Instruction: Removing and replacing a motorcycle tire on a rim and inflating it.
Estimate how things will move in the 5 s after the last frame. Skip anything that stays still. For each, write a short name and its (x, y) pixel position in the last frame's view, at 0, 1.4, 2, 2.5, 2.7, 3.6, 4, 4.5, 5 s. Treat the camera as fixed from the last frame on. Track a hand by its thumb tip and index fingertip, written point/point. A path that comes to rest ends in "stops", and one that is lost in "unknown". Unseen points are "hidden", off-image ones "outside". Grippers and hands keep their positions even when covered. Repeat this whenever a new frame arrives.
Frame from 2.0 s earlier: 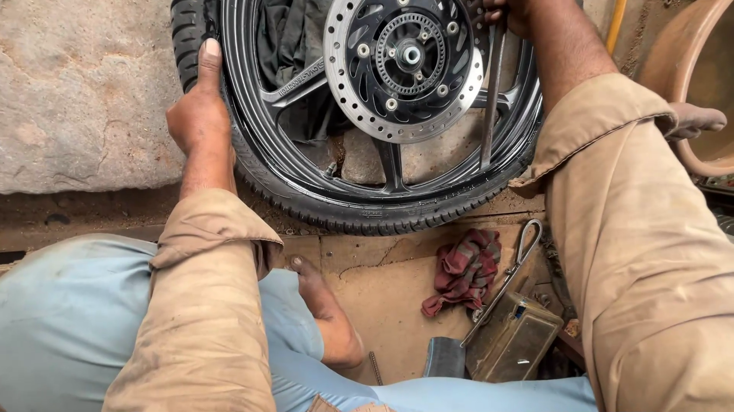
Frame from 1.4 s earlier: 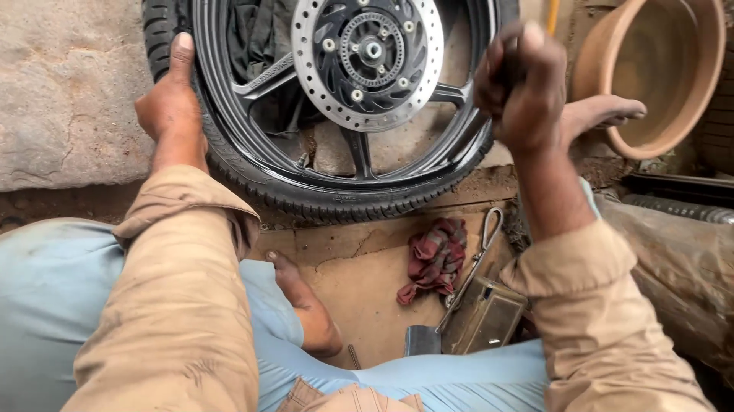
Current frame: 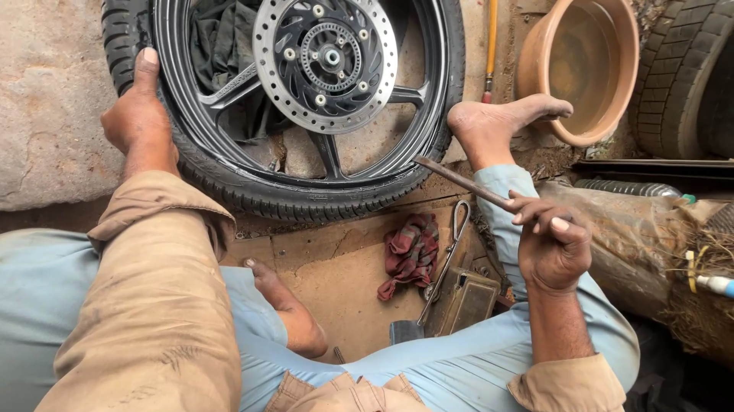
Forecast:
metal tire lever: (493, 198) (500, 69) (429, 72) (412, 77) (415, 76) (468, 153) (468, 184) (472, 196) (470, 210)
motorcycle wheel with black tire and brake disc: (330, 57) (331, 51) (341, 44) (340, 46) (340, 45) (333, 51) stops
left hand: (151, 54)/(133, 102) (146, 42)/(143, 98) (154, 37)/(134, 97) (154, 38)/(132, 95) (153, 41)/(156, 97) (151, 49)/(129, 94) (151, 50)/(136, 92) (148, 49)/(135, 91) (149, 52)/(131, 100)
right hand: (561, 228)/(540, 235) outside outside outside outside (541, 123)/(511, 147) (549, 188)/(521, 194) (543, 214)/(513, 220) (541, 235)/(517, 232)

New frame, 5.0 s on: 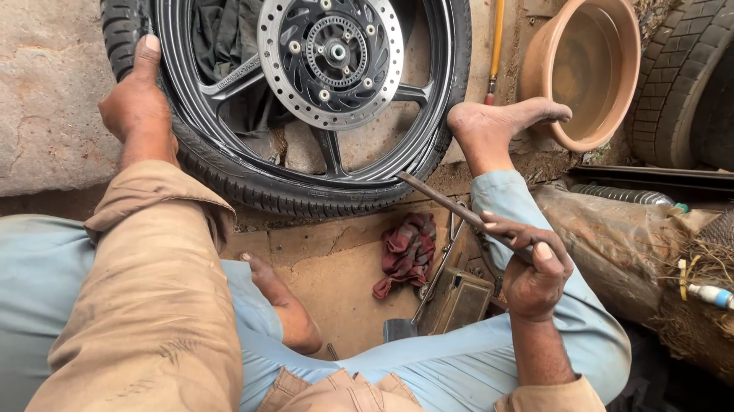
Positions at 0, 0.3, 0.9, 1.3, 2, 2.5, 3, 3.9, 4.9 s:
metal tire lever: (470, 217) (471, 220) (470, 230) (450, 234) (444, 220) (473, 149) (443, 87) (425, 81) (398, 84)
motorcycle wheel with black tire and brake disc: (336, 51) (333, 50) (332, 47) (332, 42) (337, 47) (333, 38) (340, 33) (339, 34) (333, 36)
left hand: (151, 40)/(131, 88) (145, 40)/(129, 88) (145, 38)/(129, 91) (137, 21)/(121, 83) (148, 24)/(133, 83) (140, 21)/(128, 76) (147, 12)/(138, 75) (147, 18)/(127, 79) (143, 20)/(111, 81)
right hand: (541, 247)/(516, 242) (543, 252)/(520, 249) (541, 271)/(519, 249) (492, 280)/(494, 265) (449, 249)/(464, 251) (474, 152)/(489, 141) (430, 77)/(465, 73) (414, 81)/(434, 75) (396, 95)/(425, 86)

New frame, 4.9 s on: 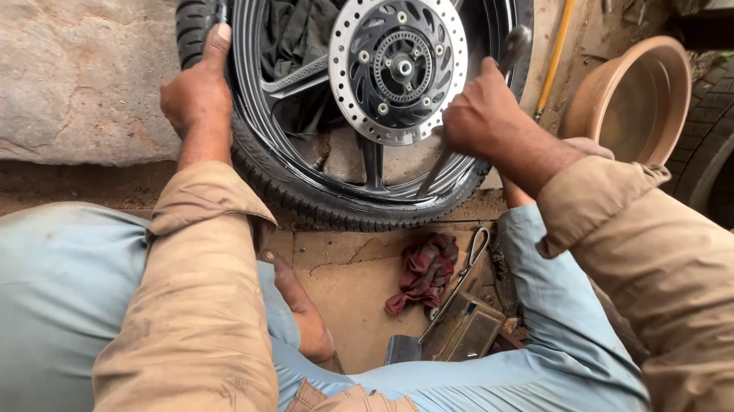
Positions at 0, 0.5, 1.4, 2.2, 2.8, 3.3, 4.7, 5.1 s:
metal tire lever: (461, 128) (481, 122) (490, 206) (468, 281) (458, 304) (452, 288) (445, 276) (438, 279)
motorcycle wheel with black tire and brake disc: (404, 68) (413, 70) (406, 75) (402, 70) (403, 70) (399, 77) (403, 81) (409, 81)
left hand: (227, 31)/(183, 79) (233, 33)/(212, 87) (232, 40)/(202, 81) (225, 41)/(209, 77) (220, 38)/(194, 80) (213, 45)/(188, 86) (223, 44)/(196, 86) (228, 47)/(217, 80)
right hand: (456, 138)/(488, 136) (479, 103)/(494, 88) (484, 180)/(493, 177) (482, 316)/(488, 308) (470, 350)/(479, 331) (461, 334)/(474, 334) (435, 288)/(446, 302) (427, 292)/(437, 301)

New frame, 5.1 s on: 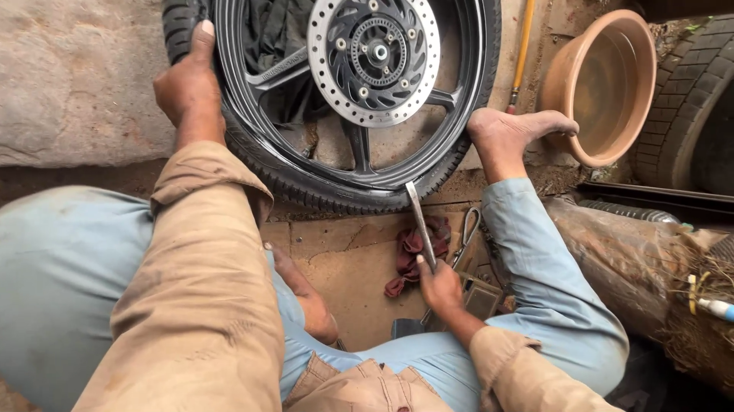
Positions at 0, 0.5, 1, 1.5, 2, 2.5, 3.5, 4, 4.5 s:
metal tire lever: (428, 246) (421, 245) (412, 236) (407, 165) (395, 83) (369, 70) (368, 71) (391, 74) (408, 84)
motorcycle wheel with black tire and brake disc: (380, 53) (381, 56) (391, 55) (388, 47) (390, 38) (389, 27) (394, 32) (398, 37) (397, 39)
left hand: (210, 27)/(199, 66) (218, 28)/(199, 74) (226, 26)/(196, 77) (224, 18)/(205, 71) (223, 12)/(212, 67) (224, 4)/(206, 67) (228, 12)/(206, 72) (236, 8)/(219, 65) (242, 11)/(218, 69)
right hand: (419, 258)/(429, 268) (412, 256)/(419, 271) (396, 241)/(393, 261) (416, 177)/(427, 176) (384, 92)/(405, 85) (366, 86)/(383, 73) (357, 98)/(376, 76) (418, 48)/(439, 42) (442, 78)/(434, 65)

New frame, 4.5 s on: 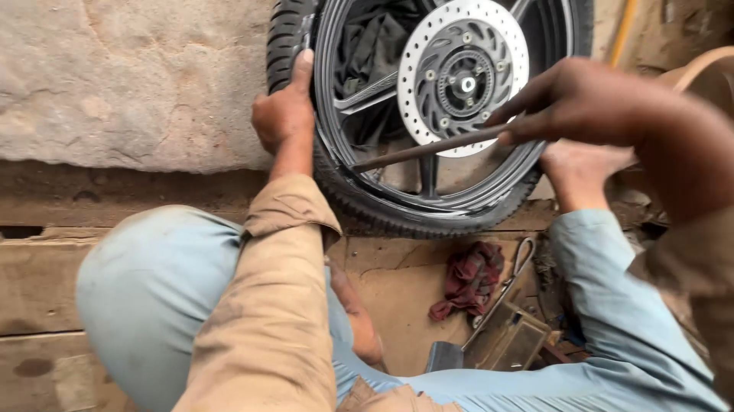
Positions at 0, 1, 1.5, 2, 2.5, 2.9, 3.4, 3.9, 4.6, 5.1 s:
metal tire lever: (470, 138) (395, 249) (367, 259) (353, 253) (345, 252) (334, 247) (349, 283) (518, 344) (545, 88) (511, 91)
motorcycle wheel with black tire and brake disc: (466, 84) (467, 88) (463, 86) (469, 86) (470, 88) (465, 75) (467, 81) (468, 78) (463, 65) (463, 65)
left hand: (314, 51)/(284, 98) (310, 57)/(275, 100) (311, 56)/(273, 99) (318, 57)/(270, 96) (314, 58)/(285, 99) (306, 82)/(282, 122) (303, 87)/(303, 128) (299, 81)/(300, 124) (294, 75)/(296, 118) (296, 74)/(296, 115)
right hand: (509, 141)/(502, 121) (412, 302)/(404, 257) (561, 137)/(609, 107) (672, 166)/(650, 151) (681, 176)/(654, 159) (589, 115)/(671, 163) (355, 378)/(343, 340) (537, 347)/(574, 343) outside outside/(543, 1)

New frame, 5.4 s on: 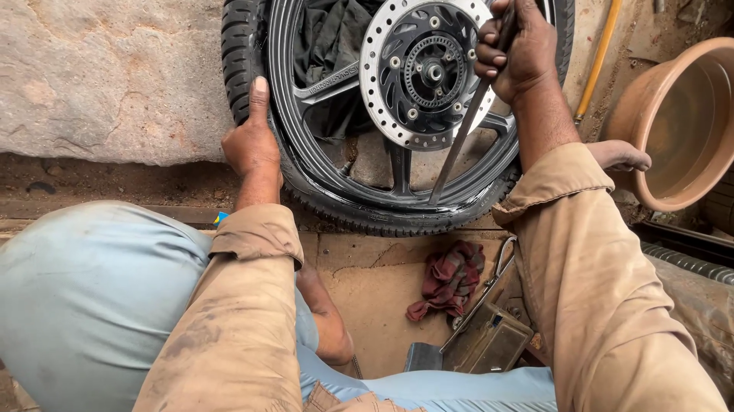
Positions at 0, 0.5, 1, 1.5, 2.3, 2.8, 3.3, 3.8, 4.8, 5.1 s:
metal tire lever: (475, 103) (469, 106) (468, 107) (480, 122) (494, 303) (485, 329) (478, 337) (471, 324) (448, 299) (435, 281)
motorcycle wheel with black tire and brake disc: (435, 72) (432, 70) (436, 66) (434, 68) (436, 78) (440, 83) (438, 87) (439, 83) (440, 74) (436, 69)
left hand: (261, 80)/(266, 123) (258, 81)/(260, 125) (258, 78)/(262, 124) (258, 78)/(261, 123) (263, 92)/(262, 127) (267, 94)/(263, 129) (267, 98)/(264, 131) (266, 97)/(264, 129) (259, 85)/(253, 132) (256, 81)/(243, 124)
right hand: outside/(497, 13) (513, 2)/(490, 28) (490, 21)/(484, 41) (530, 21)/(500, 43) (547, 338)/(532, 344) (517, 376)/(506, 372) (503, 394)/(491, 381) (489, 384)/(494, 359) (449, 349)/(460, 347) (439, 335)/(444, 328)

